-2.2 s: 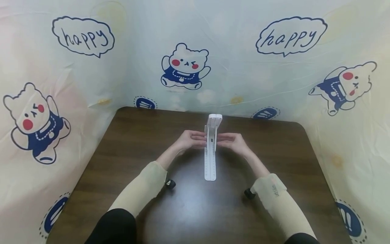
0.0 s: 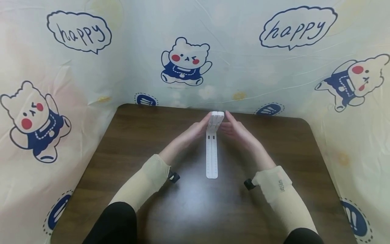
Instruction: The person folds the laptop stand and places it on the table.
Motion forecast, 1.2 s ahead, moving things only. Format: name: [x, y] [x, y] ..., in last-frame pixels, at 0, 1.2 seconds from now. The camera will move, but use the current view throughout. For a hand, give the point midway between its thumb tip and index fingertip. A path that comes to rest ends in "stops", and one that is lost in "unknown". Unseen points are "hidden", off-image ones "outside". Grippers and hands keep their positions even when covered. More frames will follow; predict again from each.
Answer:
left hand: [205, 115] [203, 144]
right hand: [217, 118] [210, 147]

